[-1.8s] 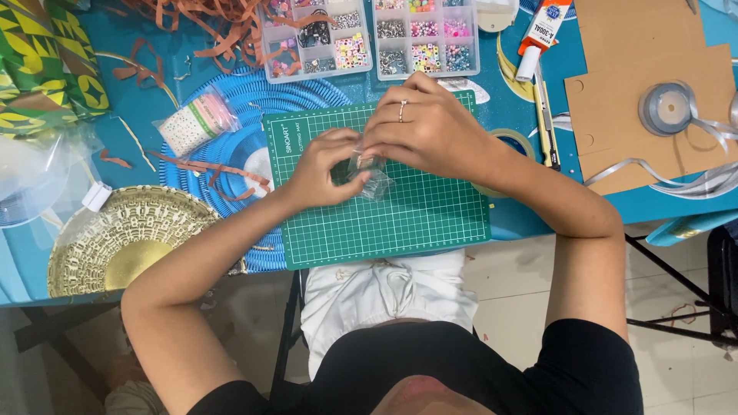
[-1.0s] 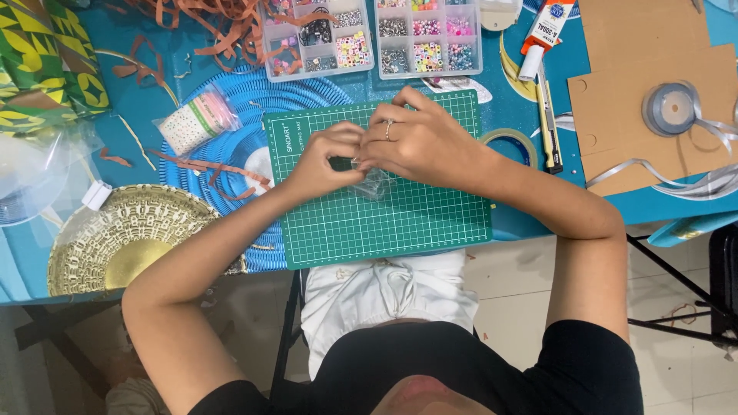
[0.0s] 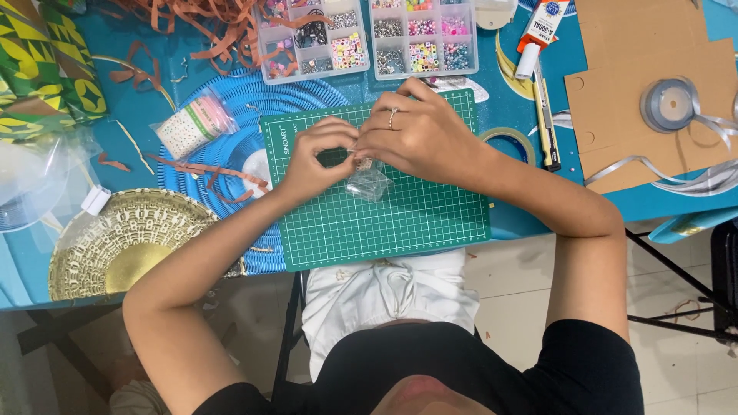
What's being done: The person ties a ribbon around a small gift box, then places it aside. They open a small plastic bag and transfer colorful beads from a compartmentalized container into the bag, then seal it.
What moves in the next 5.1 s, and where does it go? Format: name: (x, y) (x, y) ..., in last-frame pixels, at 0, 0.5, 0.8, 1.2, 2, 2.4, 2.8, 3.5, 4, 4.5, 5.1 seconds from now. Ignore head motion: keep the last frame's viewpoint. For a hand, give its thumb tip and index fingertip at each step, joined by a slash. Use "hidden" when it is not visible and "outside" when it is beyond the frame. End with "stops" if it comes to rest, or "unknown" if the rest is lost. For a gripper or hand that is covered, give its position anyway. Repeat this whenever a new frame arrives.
small clear plastic bag with beads: (361, 160) (359, 158) (359, 155) (360, 153) (367, 155) (367, 158) (378, 152) (380, 158) (370, 158) (371, 154) (371, 174)
left hand: (363, 156)/(366, 152) (368, 157)/(364, 151) (363, 151)/(370, 146) (365, 154)/(374, 149) (366, 158)/(376, 157) (355, 150)/(379, 160) (368, 173)/(377, 164) (372, 181)/(373, 174) (371, 174)/(381, 143) (372, 159)/(382, 155) (372, 156)/(372, 162)
right hand: (354, 152)/(356, 146) (352, 153)/(355, 142) (351, 152)/(354, 140) (355, 144)/(361, 136) (365, 139)/(365, 127) (374, 150)/(360, 148) (406, 140)/(399, 148) (407, 140)/(403, 146) (386, 145)/(367, 131) (379, 138)/(376, 132) (380, 159)/(383, 161)

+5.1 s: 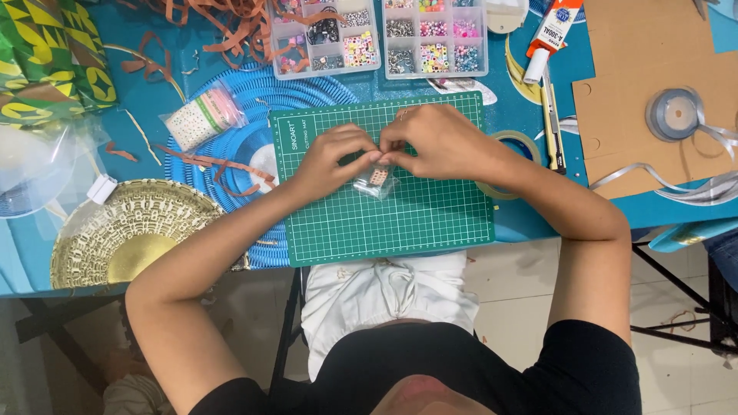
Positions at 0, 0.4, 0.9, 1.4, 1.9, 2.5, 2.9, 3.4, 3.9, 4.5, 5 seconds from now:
small clear plastic bag with beads: (379, 172) (376, 170) (370, 154) (370, 155) (379, 161) (366, 155) (362, 149) (365, 146) (365, 136) (369, 136) (369, 141)
left hand: (380, 154)/(380, 160) (374, 148)/(371, 159) (344, 162)/(377, 167) (357, 165)/(382, 165) (380, 181)/(385, 179) (346, 119)/(347, 152) (346, 118)/(347, 152) (334, 126)/(338, 158) (374, 150)/(370, 149) (370, 139)/(359, 158) (373, 145)/(353, 167)
right hand: (389, 157)/(392, 160) (383, 149)/(390, 153) (383, 121)/(378, 132) (386, 119)/(376, 129) (389, 147)/(394, 148) (380, 161)/(377, 143) (362, 199)/(365, 176) (399, 164)/(392, 164) (377, 143)/(383, 149) (370, 163)/(377, 153) (366, 169)/(379, 159)

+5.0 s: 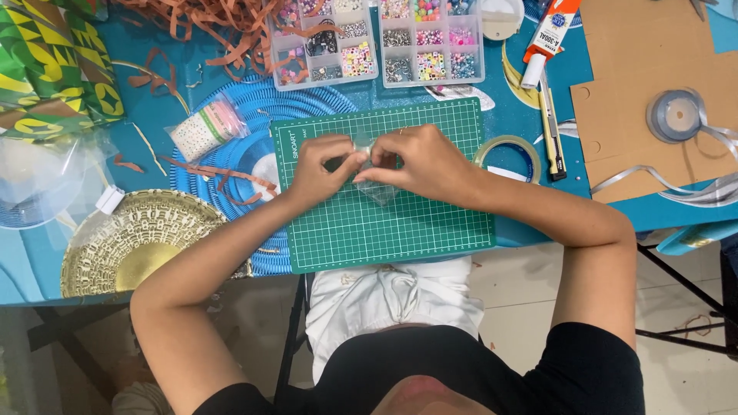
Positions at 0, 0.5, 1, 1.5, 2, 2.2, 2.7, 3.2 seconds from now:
left hand: (370, 151)/(351, 172) (372, 156)/(351, 173) (368, 155)/(352, 176) (371, 157)/(366, 157) (371, 159)/(360, 173) (368, 161)/(356, 177) (380, 159)/(376, 133) (374, 159)/(373, 143)
right hand: (362, 175)/(375, 164) (365, 174)/(368, 173) (371, 161)/(375, 162) (372, 159)/(382, 162) (380, 160)/(391, 166) (386, 155)/(395, 163) stops

